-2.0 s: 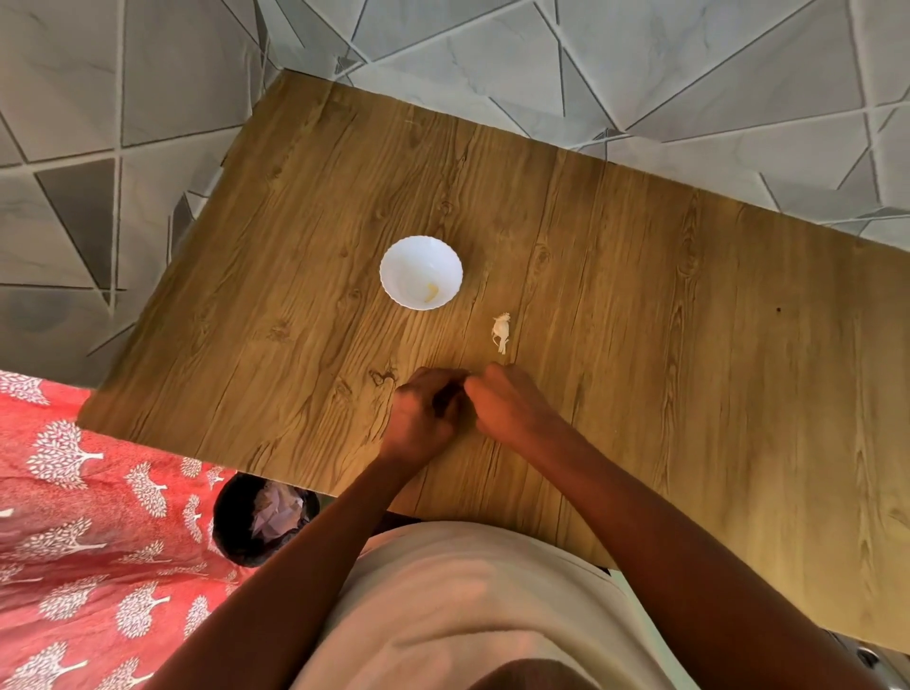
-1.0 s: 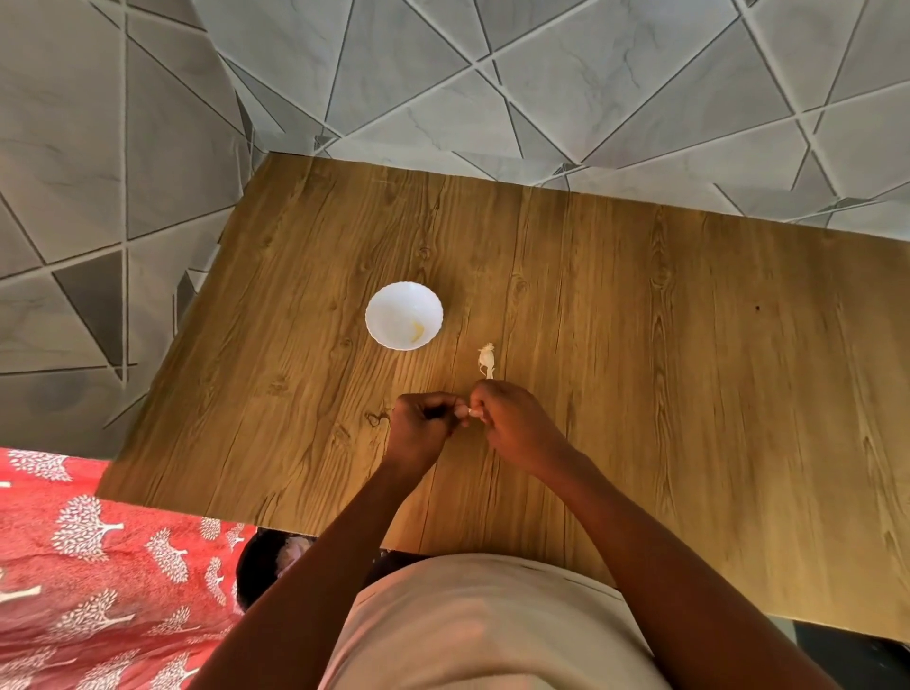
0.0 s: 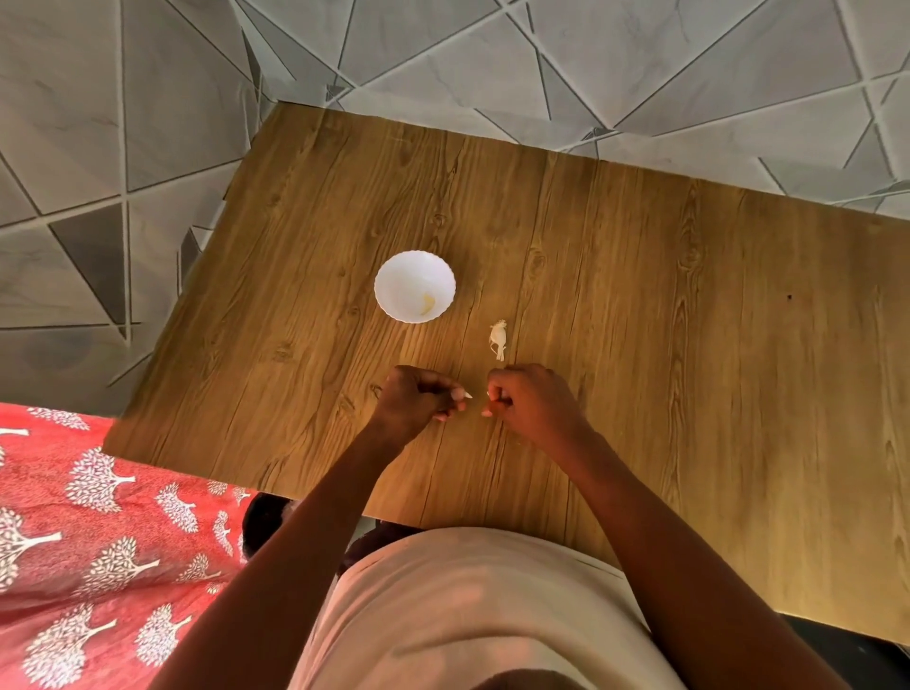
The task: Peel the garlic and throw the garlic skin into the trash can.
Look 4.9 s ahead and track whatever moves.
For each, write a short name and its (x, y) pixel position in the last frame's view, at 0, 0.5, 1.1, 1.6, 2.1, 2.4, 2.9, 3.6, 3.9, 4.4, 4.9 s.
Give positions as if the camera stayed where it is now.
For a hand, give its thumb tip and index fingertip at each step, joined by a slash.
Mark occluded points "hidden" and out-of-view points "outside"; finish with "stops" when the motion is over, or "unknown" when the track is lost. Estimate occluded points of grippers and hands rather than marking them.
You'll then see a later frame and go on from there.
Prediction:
small garlic clove: (465, 394) (466, 402) (466, 388) (468, 398) (470, 395) (474, 398) (471, 394) (439, 384) (398, 383) stops
left hand: (457, 396)/(460, 397) (461, 394)/(468, 404) (459, 389)/(471, 391) (470, 404)/(477, 388) (455, 395)/(469, 395) (468, 394)/(471, 394) (465, 391)/(468, 391) (403, 401)/(417, 386) (382, 431)/(392, 407) (425, 430)/(428, 404) (420, 431)/(426, 407)
right hand: (489, 401)/(494, 401) (480, 402)/(471, 395) (477, 387)/(472, 389) (475, 396)/(474, 398) (476, 394)/(473, 393) (479, 398)/(477, 393) (487, 395)/(475, 391) (449, 385)/(444, 384) (411, 384)/(405, 382) (495, 420)/(488, 390) (480, 433)/(467, 397)

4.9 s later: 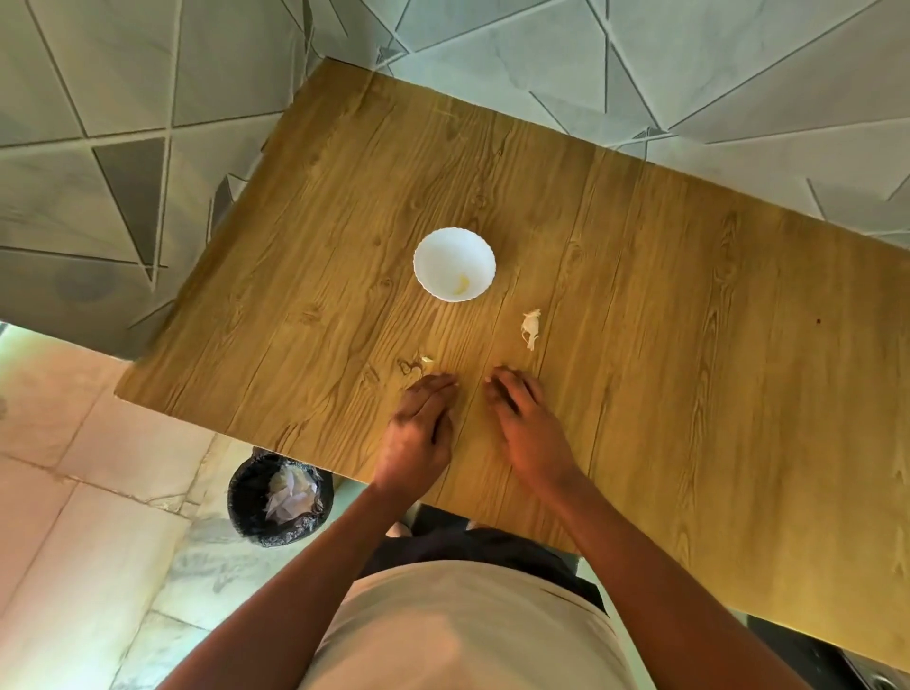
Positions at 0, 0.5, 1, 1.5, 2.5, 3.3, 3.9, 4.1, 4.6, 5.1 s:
garlic skin scraps: hidden hidden hidden (415, 445) (273, 575) (283, 525) hidden hidden hidden hidden
left hand: (445, 411)/(454, 387) (437, 397)/(446, 380) (443, 387)/(487, 387) (404, 388)/(445, 375) (243, 544)/(259, 526) (266, 519)/(266, 504) (247, 514)/(272, 494) (248, 511)/(274, 492) (255, 510)/(280, 490) (286, 499)/(291, 492)
right hand: (503, 420)/(494, 382) (484, 437)/(481, 419) (444, 440)/(438, 425) (490, 410)/(487, 394) (281, 518)/(272, 525) (271, 492)/(270, 493) (276, 521)/(272, 516) (271, 520)/(262, 514) (277, 504)/(275, 494) (296, 489)/(293, 487)

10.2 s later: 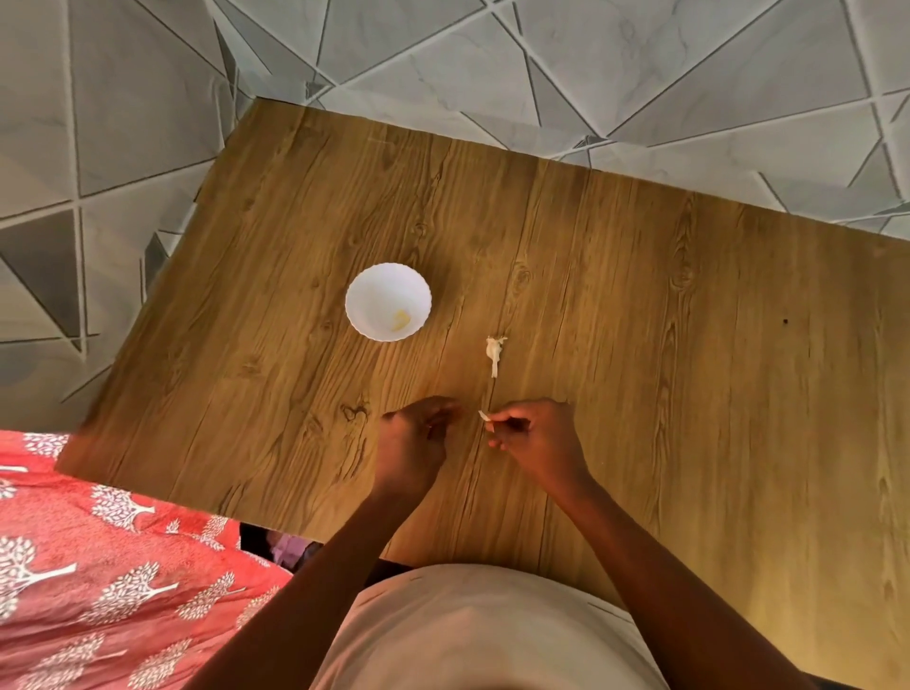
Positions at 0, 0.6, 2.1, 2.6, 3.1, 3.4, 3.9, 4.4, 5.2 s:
small garlic clove: (483, 417) (482, 435) hidden (475, 433) (476, 425) (478, 423) (459, 411) (474, 426) (479, 423)
garlic skin scraps: hidden hidden hidden hidden hidden hidden (499, 425) (494, 403) (494, 403)
left hand: (439, 429)/(456, 402) (446, 436)/(460, 422) (450, 440)/(453, 432) (456, 433)/(469, 423) (459, 421)/(471, 423) (465, 421)/(472, 425) (451, 413)/(461, 416) (463, 426)/(468, 422) (452, 434)/(467, 416)
right hand: (491, 425)/(487, 416) (486, 437)/(482, 439) (479, 427)/(484, 425) (483, 433)/(478, 435) (485, 426)/(479, 437) (495, 442)/(494, 440) (501, 437)/(506, 443) (478, 432)/(477, 414) (487, 425)/(484, 431)

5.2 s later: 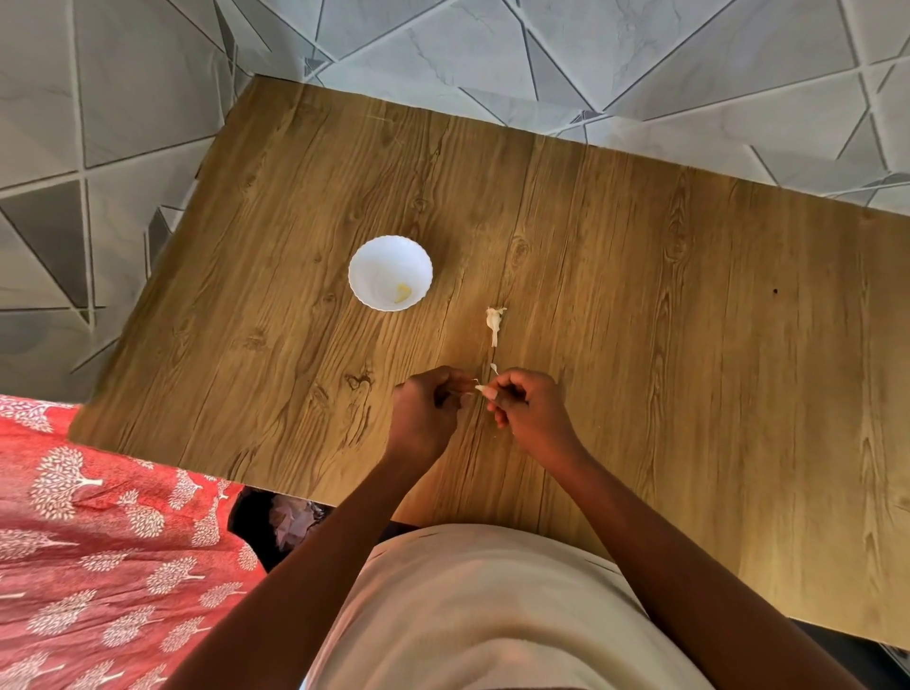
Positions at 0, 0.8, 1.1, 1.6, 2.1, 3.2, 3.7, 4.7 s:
small garlic clove: (481, 388) (484, 398) (487, 396) (478, 396) (482, 393) (476, 401) (387, 383) (385, 379)
left hand: (454, 399)/(468, 382) (464, 393)/(484, 388) (457, 393)/(481, 390) (462, 394)/(468, 387) (468, 395)/(479, 386) (446, 393)/(465, 387) (400, 454)/(418, 426) (430, 450)/(422, 410)
right hand: (488, 390)/(485, 395) (490, 402)/(485, 413) (487, 398)/(491, 410) (486, 400)/(481, 410) (493, 395)/(487, 397) (486, 408)/(483, 402) (395, 378)/(396, 380) (500, 405)/(495, 369)

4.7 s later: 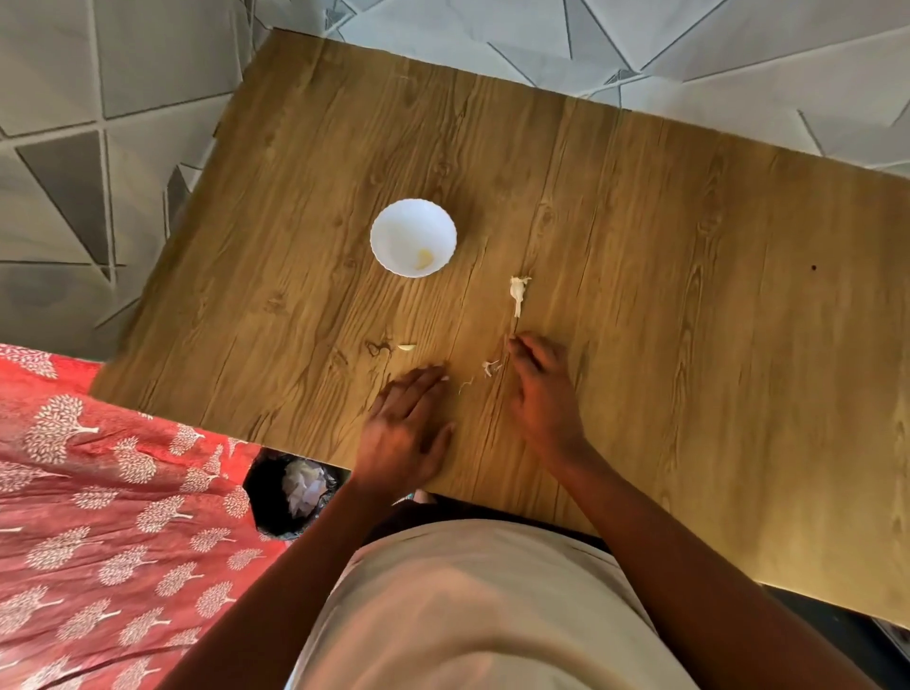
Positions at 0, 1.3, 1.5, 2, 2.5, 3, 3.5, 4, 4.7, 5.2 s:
garlic skin scraps: (491, 367) (433, 403) (433, 398) (417, 405) (369, 431) (369, 430) (357, 432) stops
left hand: (450, 419)/(443, 379) (420, 360)/(469, 360) (438, 348)/(490, 344) (416, 355)/(459, 342) (363, 381)/(405, 366) (366, 379)/(408, 370) (357, 379)/(402, 372) stops
right hand: (522, 377)/(517, 340) (442, 396)/(430, 382) (444, 397)/(434, 383) (512, 362)/(503, 354) (498, 380)/(489, 376) (459, 391)/(456, 383) (448, 391)/(442, 382) (460, 396)/(455, 383) (447, 393)/(440, 388) (458, 390)/(447, 379)

